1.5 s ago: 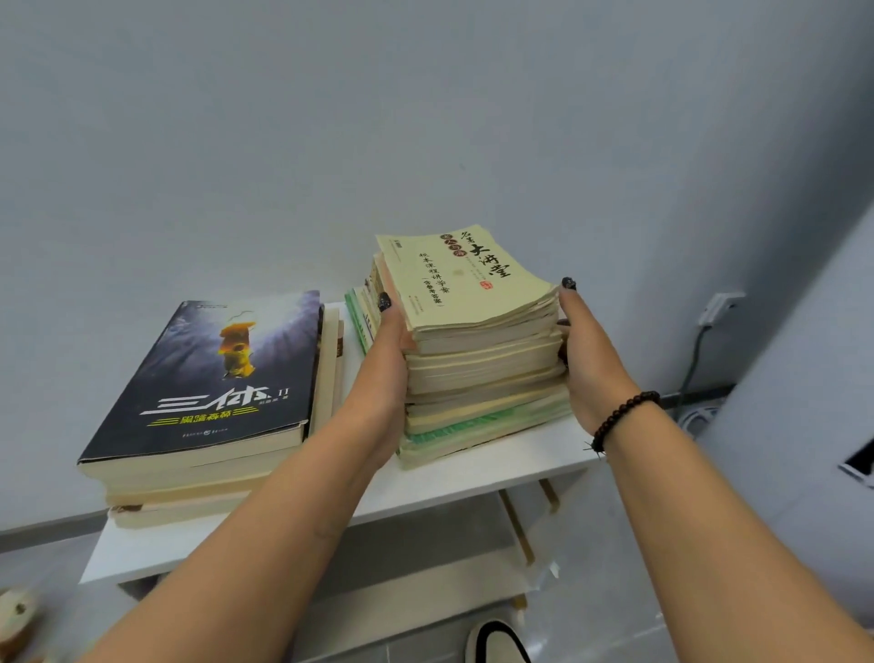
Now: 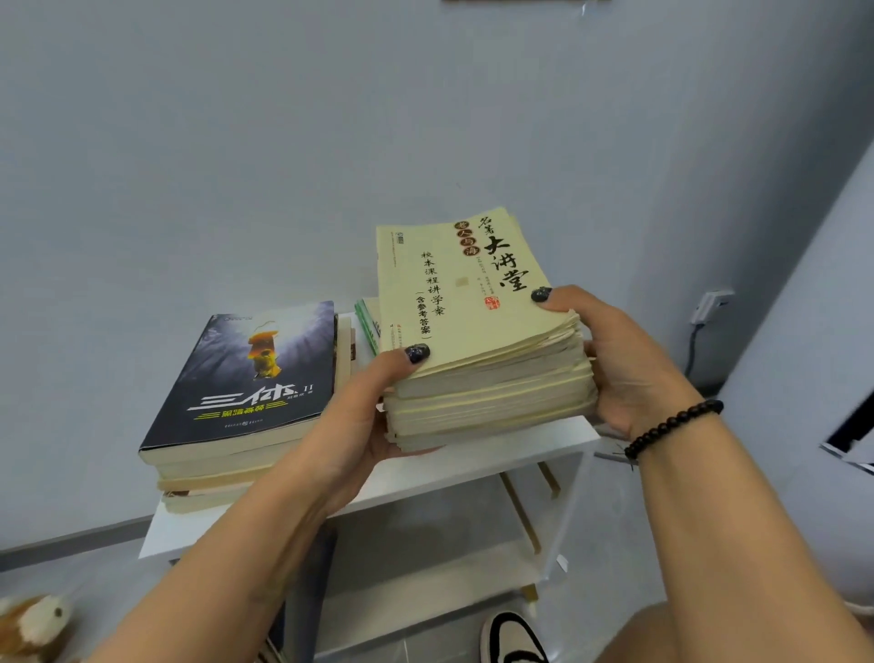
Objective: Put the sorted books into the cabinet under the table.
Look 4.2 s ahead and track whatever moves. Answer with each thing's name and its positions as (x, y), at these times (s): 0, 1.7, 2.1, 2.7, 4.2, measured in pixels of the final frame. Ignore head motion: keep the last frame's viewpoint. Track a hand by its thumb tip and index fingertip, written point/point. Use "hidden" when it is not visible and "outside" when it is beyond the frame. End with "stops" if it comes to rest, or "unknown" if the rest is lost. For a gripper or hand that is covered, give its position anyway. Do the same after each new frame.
stack of pale yellow workbooks: (471, 321) (184, 371) stops
green physics textbooks: (366, 325) (366, 325) (484, 415) (431, 391) (401, 366)
cream Dream of the Red Chamber booklets: (479, 396) (479, 396) (460, 342) (456, 337) (469, 339)
right hand: (525, 304)/(512, 308) (529, 344)/(551, 337) (529, 362)/(537, 364) (484, 367)/(514, 320) (431, 388)/(431, 344)

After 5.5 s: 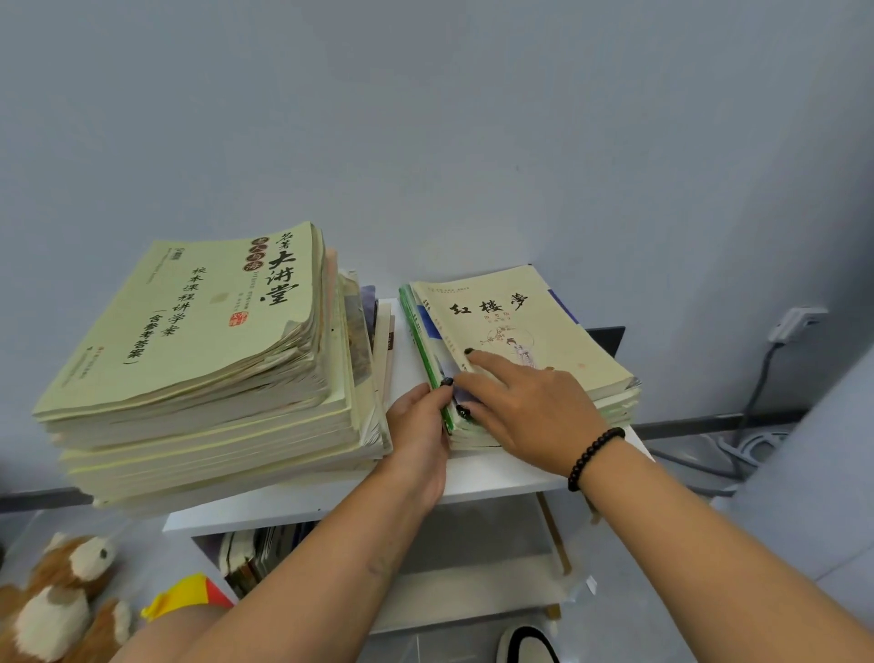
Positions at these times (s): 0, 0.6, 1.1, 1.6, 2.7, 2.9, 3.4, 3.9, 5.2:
green physics textbooks: (432, 366) (439, 361) (508, 420) (527, 548) outside outside outside (366, 631) (329, 574)
cream Dream of the Red Chamber booklets: (516, 335) (519, 333) (520, 315) (540, 339) (531, 364) stops
left hand: (453, 393)/(459, 380) (478, 382)/(475, 375) (501, 453)/(465, 435) (471, 639)/(432, 567) outside outside outside outside (325, 627)/(311, 641)
right hand: (465, 397)/(463, 380) (480, 386)/(473, 374) (530, 348)/(492, 313) (529, 374)/(479, 346) (543, 654)/outside outside (480, 632)/(479, 647) (402, 544)/(396, 550) (357, 489)/(359, 489)

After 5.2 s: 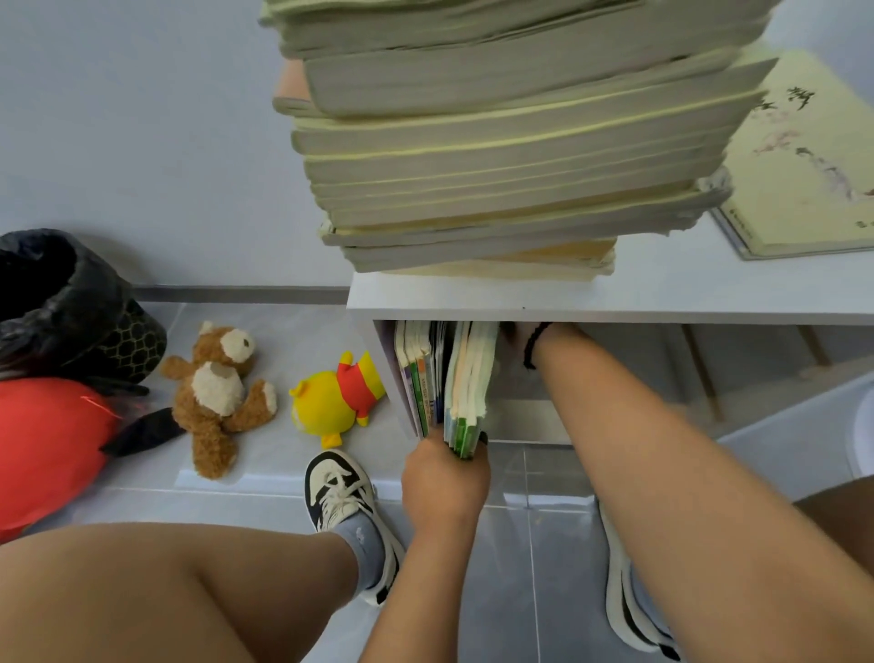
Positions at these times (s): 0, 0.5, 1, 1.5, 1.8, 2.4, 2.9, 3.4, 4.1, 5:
green physics textbooks: (468, 387) (470, 378) (474, 409) (464, 398) (464, 378) (467, 402) (466, 401) (457, 413) (458, 431) (461, 406)
left hand: (477, 430)/(458, 438) (487, 469)/(459, 449) (384, 429)/(426, 356) (395, 394)/(419, 351) (400, 402)/(403, 380) (452, 386)/(450, 334) (470, 405)/(461, 329) (447, 407)/(452, 366) (454, 385)/(454, 334) (433, 401)/(454, 331)
right hand: (510, 308)/(504, 311) (443, 398)/(451, 350) (451, 386)/(465, 370) (442, 400)/(451, 367) (447, 411)/(464, 356) (438, 424)/(470, 342) (450, 434)/(451, 380) (456, 411)/(441, 425) (479, 411)/(455, 420) (456, 414)/(443, 432)

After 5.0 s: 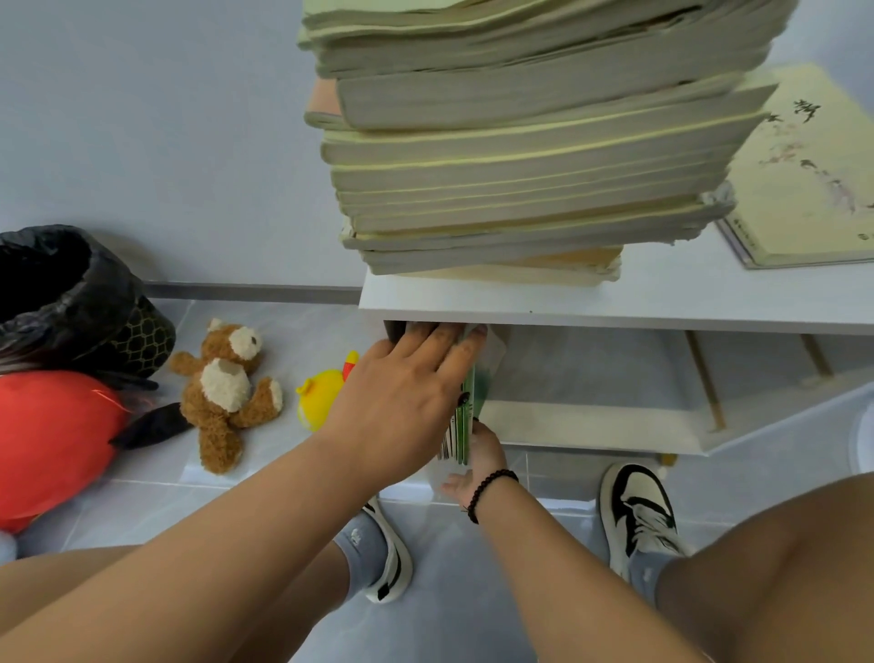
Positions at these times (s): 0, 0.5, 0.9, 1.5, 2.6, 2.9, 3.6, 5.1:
stack of pale yellow workbooks: (535, 116) (535, 116) (535, 116) (535, 116) (637, 9) outside outside outside
green physics textbooks: (467, 407) (471, 410) (473, 418) (476, 449) stops
book stack with dark Three-Body novel on top: (546, 268) (546, 268) (546, 268) (546, 268) (546, 268) (546, 268) (546, 268) (638, 299)
left hand: (441, 401)/(463, 333) (450, 390)/(466, 336) (451, 393)/(468, 343) (212, 122)/(240, 9) outside outside outside (565, 333)/(577, 360)
right hand: (461, 415)/(447, 432) (494, 407)/(500, 395) (505, 399)/(499, 374) (674, 269)/(632, 279) outside outside outside (716, 270)/(689, 288)

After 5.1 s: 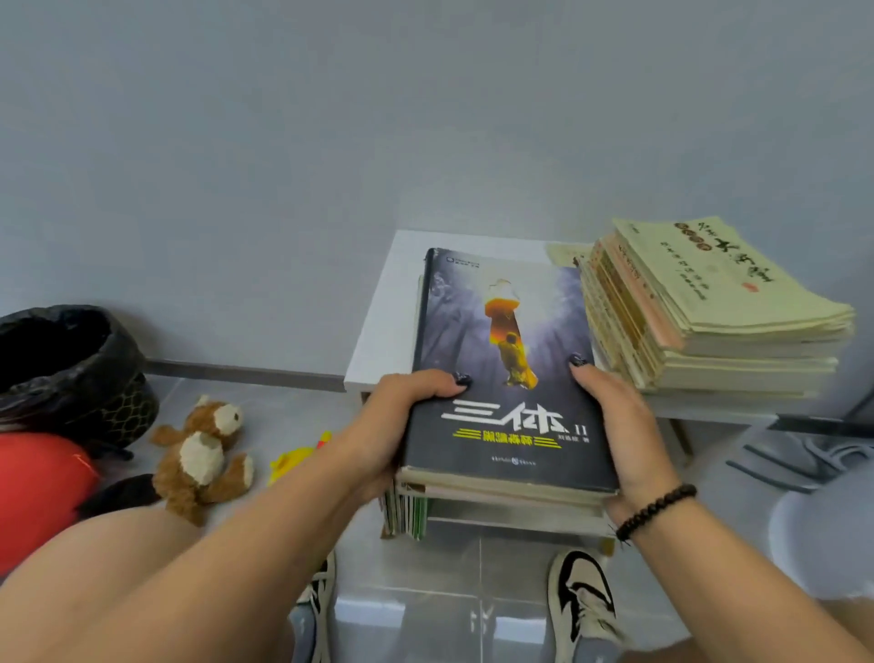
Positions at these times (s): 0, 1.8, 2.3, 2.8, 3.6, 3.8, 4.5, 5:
book stack with dark Three-Body novel on top: (505, 376) (469, 471) (457, 444) (461, 471) (461, 452) (459, 449) (466, 459) (465, 460)
right hand: (558, 364)/(550, 376) (442, 431)/(462, 443) (435, 423)/(459, 416) (466, 441)/(492, 419) (423, 487)/(441, 429) (429, 480)/(442, 424) (447, 513)/(480, 447) (470, 502)/(476, 466)

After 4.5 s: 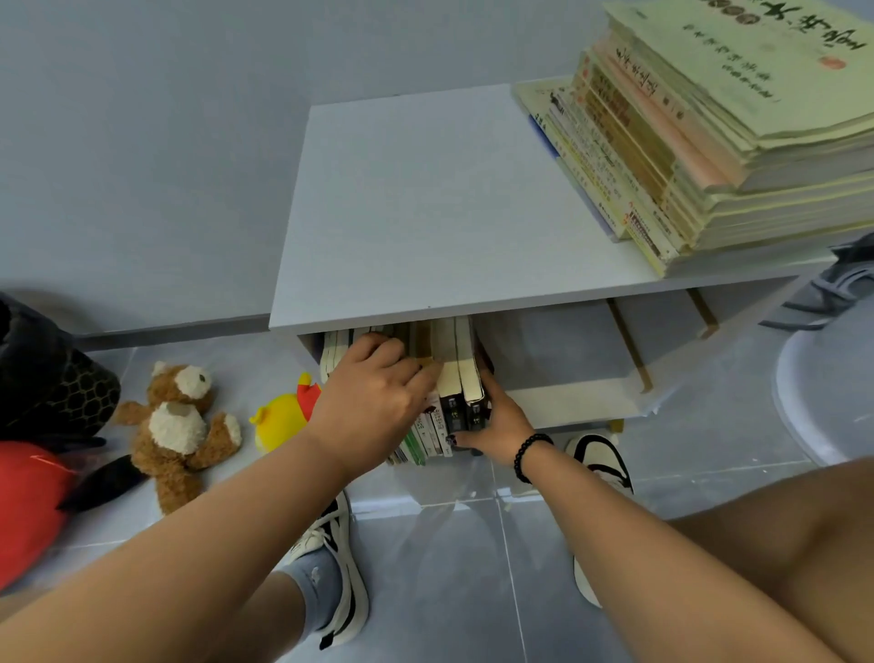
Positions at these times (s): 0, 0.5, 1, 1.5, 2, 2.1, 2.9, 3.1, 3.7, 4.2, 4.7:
stack of pale yellow workbooks: (744, 116) (744, 116) (744, 116) (744, 116) (744, 116) (744, 116) outside outside (580, 69) (425, 181) (418, 171)
book stack with dark Three-Body novel on top: (453, 383) (455, 382) (460, 385) (485, 410) (494, 387) stops
left hand: (424, 386)/(424, 362) (418, 389)/(420, 381) (413, 407)/(435, 382) (530, 389)/(534, 389) (682, 151)/(684, 123) (721, 116)/(707, 94) outside outside (564, 99)/(546, 59) (406, 189)/(391, 161) (691, 127)/(660, 14)
right hand: (446, 439)/(470, 361) (469, 419)/(469, 380) (460, 452)/(472, 372) (550, 393)/(547, 326) outside outside outside outside (683, 27)/(688, 6) (532, 177)/(529, 160) (873, 111)/(850, 143)

